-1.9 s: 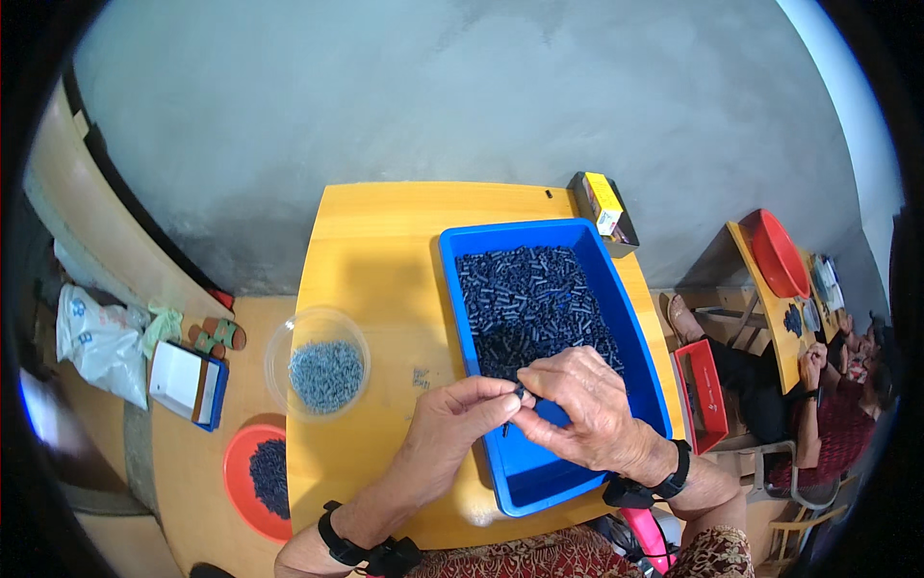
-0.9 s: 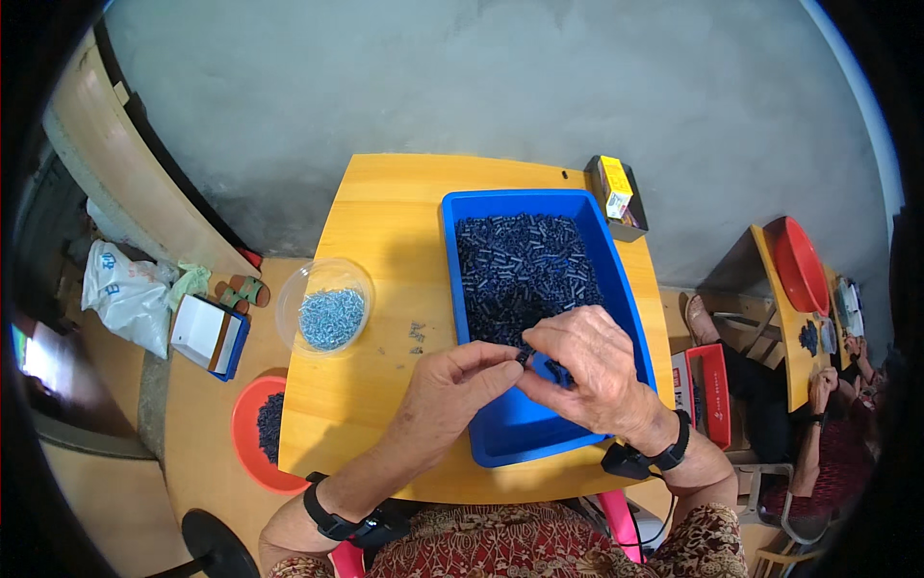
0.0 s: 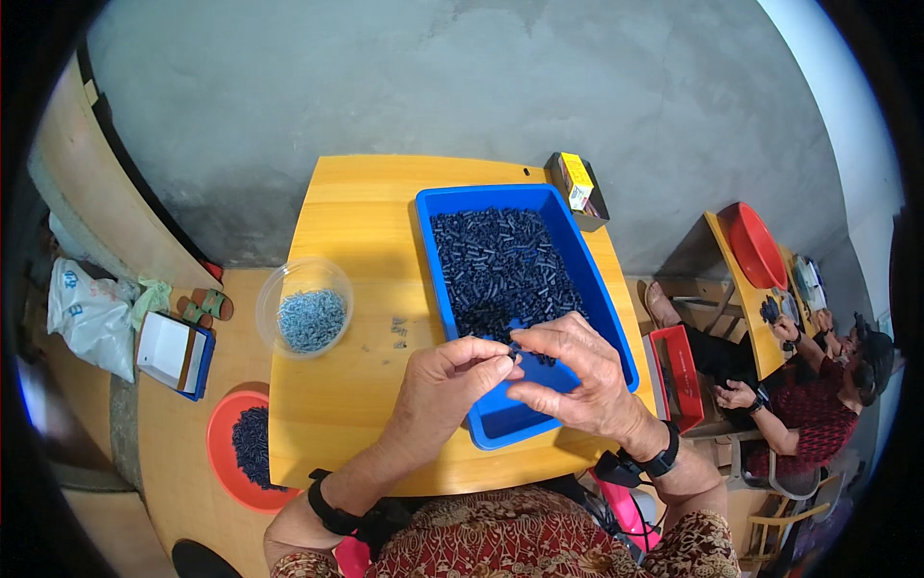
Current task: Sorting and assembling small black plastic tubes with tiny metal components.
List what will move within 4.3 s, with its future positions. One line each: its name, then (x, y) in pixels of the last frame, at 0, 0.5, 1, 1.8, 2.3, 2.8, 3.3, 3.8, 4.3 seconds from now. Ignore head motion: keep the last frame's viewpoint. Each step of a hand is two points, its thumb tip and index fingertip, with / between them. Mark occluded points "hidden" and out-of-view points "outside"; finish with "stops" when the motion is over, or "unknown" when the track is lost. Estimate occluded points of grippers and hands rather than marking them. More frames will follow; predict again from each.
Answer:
small black plastic tube: (514, 354) (541, 355) (543, 352) (532, 350) (535, 353) (537, 356) (537, 356) (542, 349) (546, 359)
left hand: (505, 368)/(514, 363) (531, 362)/(536, 361) (535, 361)/(538, 356) (528, 359)/(527, 350) (530, 367)/(528, 356) (532, 369)/(530, 358) (531, 364)/(526, 340) (535, 358)/(530, 335) (538, 372)/(535, 368)
right hand: (516, 385)/(521, 347) (541, 369)/(552, 336) (539, 368)/(549, 338) (544, 367)/(549, 335) (544, 358)/(544, 350) (546, 361)/(547, 354) (545, 365)/(548, 355) (541, 370)/(553, 343) (558, 369)/(560, 353)

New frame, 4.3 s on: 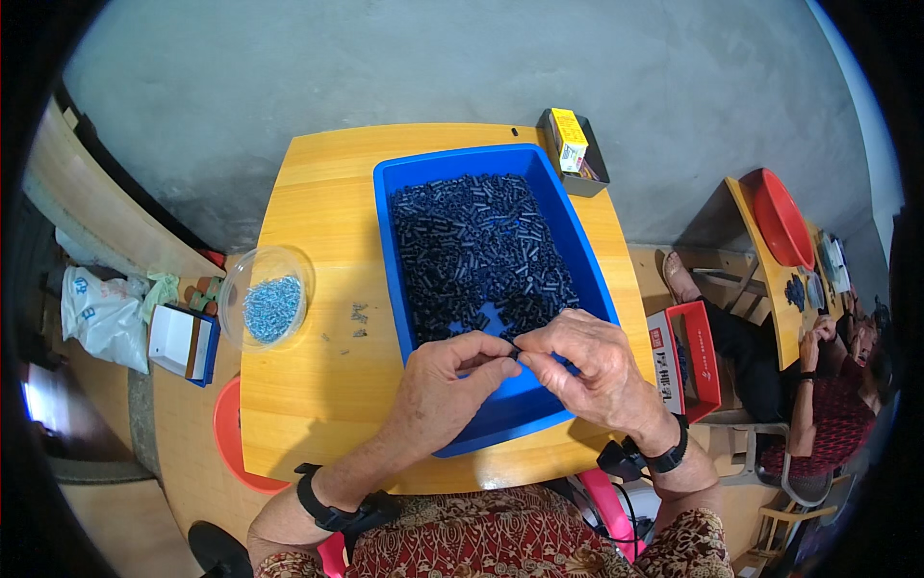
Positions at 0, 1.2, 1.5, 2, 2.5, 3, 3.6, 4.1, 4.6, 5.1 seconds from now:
right hand: (526, 367)/(528, 349) (534, 369)/(528, 354) (539, 372)/(535, 354) (541, 362)/(543, 345) (534, 370)/(541, 359) (521, 364)/(521, 326) (523, 365)/(527, 333) (520, 372)/(531, 348) (530, 354)/(532, 345) (517, 369)/(526, 331)

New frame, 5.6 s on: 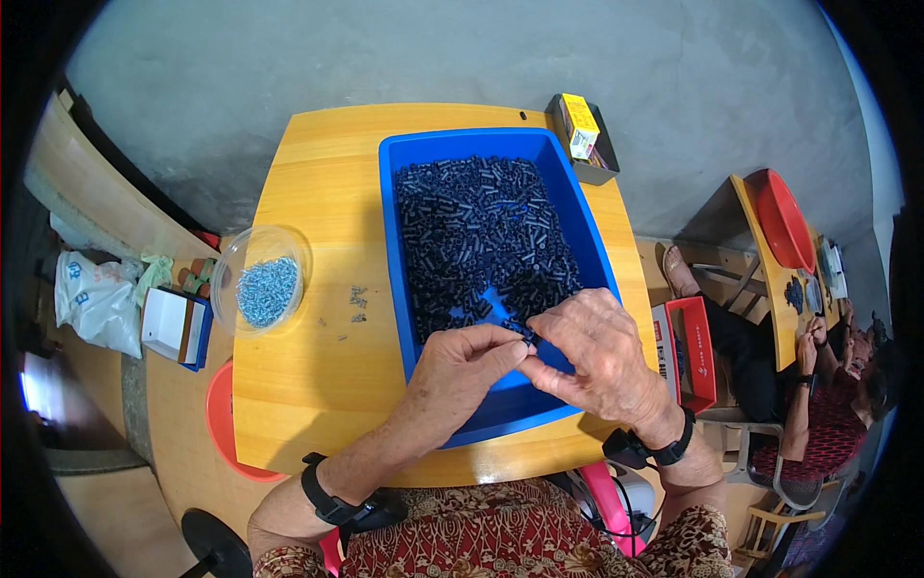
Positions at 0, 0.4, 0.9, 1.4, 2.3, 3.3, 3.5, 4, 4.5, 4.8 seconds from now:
left hand: (522, 348)/(530, 349) (520, 353)/(527, 357) (520, 345)/(526, 347) (235, 351)/(236, 329) (355, 355)/(360, 337) (468, 346)/(472, 339) (482, 354)/(482, 338) (493, 351)/(503, 332) (486, 359)/(493, 332) (489, 362)/(490, 322)
right hand: (526, 357)/(541, 334) (525, 360)/(542, 350) (523, 350)/(538, 340) (545, 340)/(543, 318) (566, 352)/(569, 339) (558, 356)/(559, 341) (566, 379)/(567, 352) unknown

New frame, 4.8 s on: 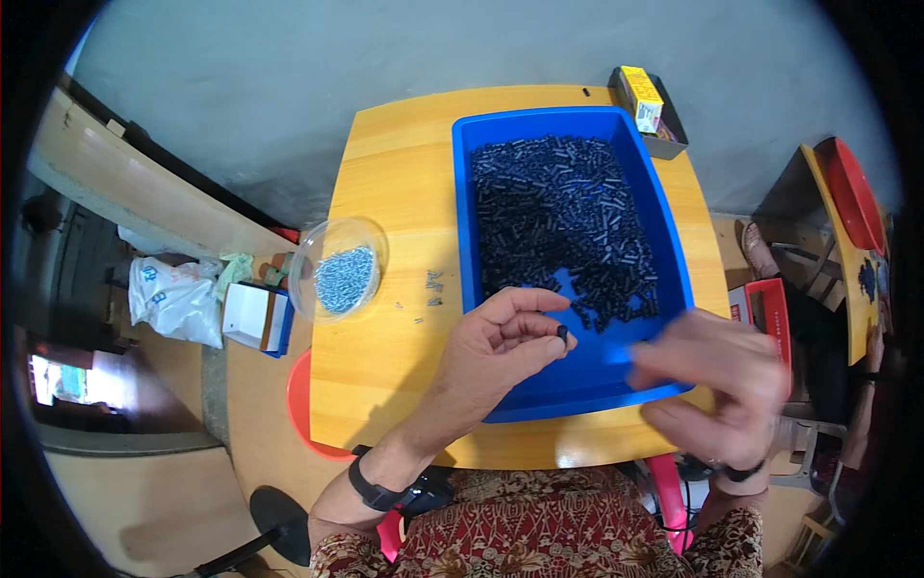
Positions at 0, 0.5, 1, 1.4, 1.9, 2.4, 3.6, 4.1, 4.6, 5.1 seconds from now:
clear plastic bowl of metal parts: (339, 270) (339, 270) (339, 270) (339, 270) (339, 270) (339, 270) (341, 257) (363, 223) stops
small black plastic tube: (562, 332) (575, 344) (575, 340) (586, 333) hidden hidden (345, 293) (356, 280) (352, 315) (355, 318)
left hand: (561, 346)/(564, 304) (570, 351)/(574, 303) (569, 341)/(574, 308) (574, 340)/(584, 322) (570, 334)/(583, 325) (562, 350)/(572, 341) (341, 301)/(342, 293) (355, 286)/(356, 277) (349, 322)/(355, 314) (355, 324)/(360, 315)
right hand: (642, 419)/(638, 361) (576, 363)/(580, 335) (574, 360)/(582, 340) (589, 346)/(601, 330) (581, 347)/(583, 322) (570, 359)/(565, 335) (419, 302)/(426, 293) (420, 312)/(412, 305) (422, 294)/(420, 284) (420, 288)/(422, 279)

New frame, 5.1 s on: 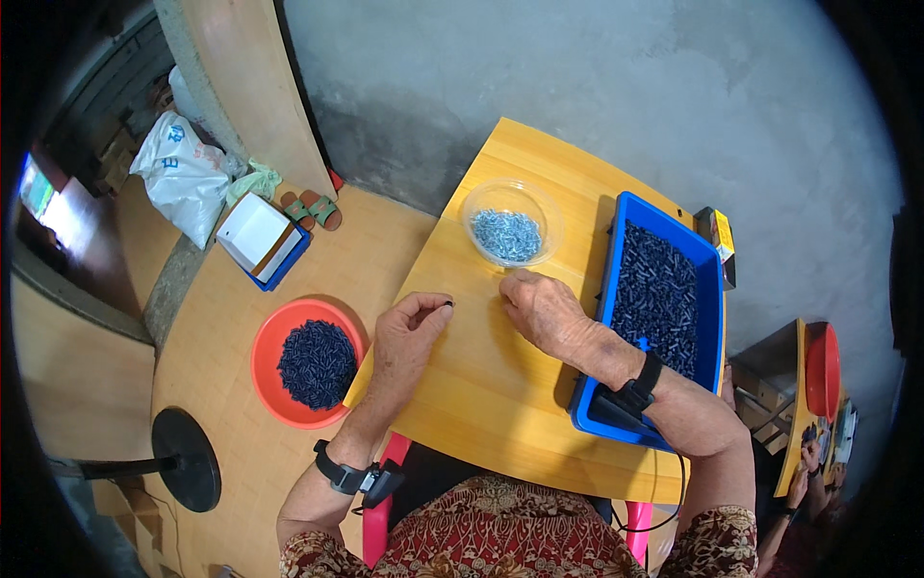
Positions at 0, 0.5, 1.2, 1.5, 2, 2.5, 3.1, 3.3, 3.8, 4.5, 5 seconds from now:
small black plastic tube: (449, 303) (448, 306) (487, 330) (509, 350) (586, 356) (634, 375) (634, 382) (637, 382) hidden hidden (627, 390)
tiny metal component: hidden (539, 321) hidden hidden hidden (652, 371) (649, 377) (648, 377) hidden hidden hidden
left hand: (450, 310)/(451, 303) (448, 312)/(451, 305) (486, 334)/(493, 328) (505, 354)/(513, 349) (583, 360)/(587, 354) (629, 384)/(633, 375) (627, 393)/(630, 382) (635, 391)/(632, 380) (630, 391)/(628, 380) (631, 397)/(633, 389) (624, 398)/(627, 388)
right hand: (512, 304)/(516, 297) (547, 311)/(549, 302) (528, 329)/(531, 321) (535, 362)/(539, 349) (609, 368)/(608, 358) (658, 368)/(656, 361) (651, 384)/(654, 373) (648, 385)/(652, 374) (641, 396)/(648, 383) (628, 406)/(649, 389) (703, 365)/(705, 347)

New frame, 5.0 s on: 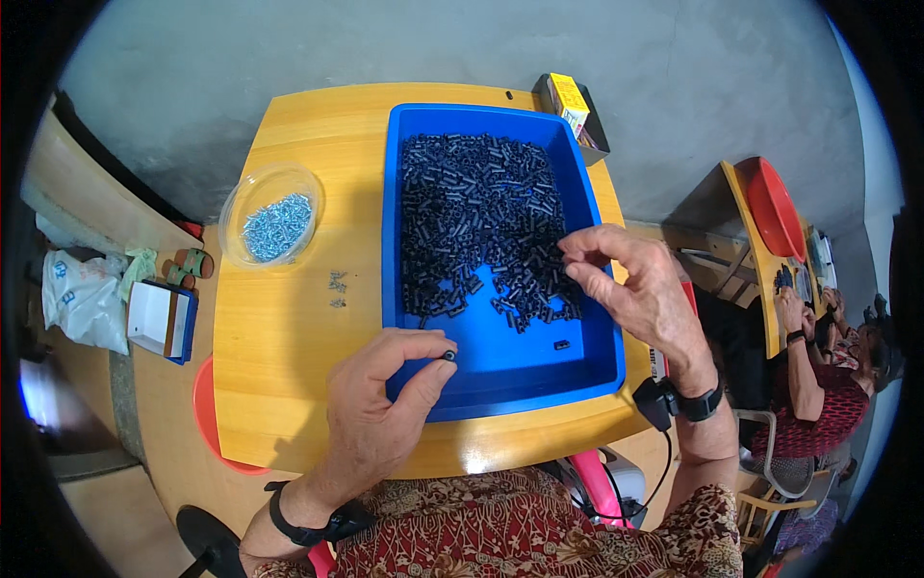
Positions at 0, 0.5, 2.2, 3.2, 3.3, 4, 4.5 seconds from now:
small black plastic tube: (449, 355) (436, 360) (464, 349) (496, 334) stops
handful of black plastic tubes: hidden (518, 316) (554, 315) (514, 322) (514, 322) (508, 329) (558, 333)
left hand: (449, 367)/(447, 353) (436, 372)/(434, 357) (459, 362)/(461, 344) (494, 350)/(495, 333) stops
right hand: (574, 274)/(570, 248) (529, 323)/(518, 305) (520, 320)/(527, 316) (522, 328)/(509, 312) (522, 329)/(510, 313) (511, 338)/(503, 317) (510, 338)/(502, 320)

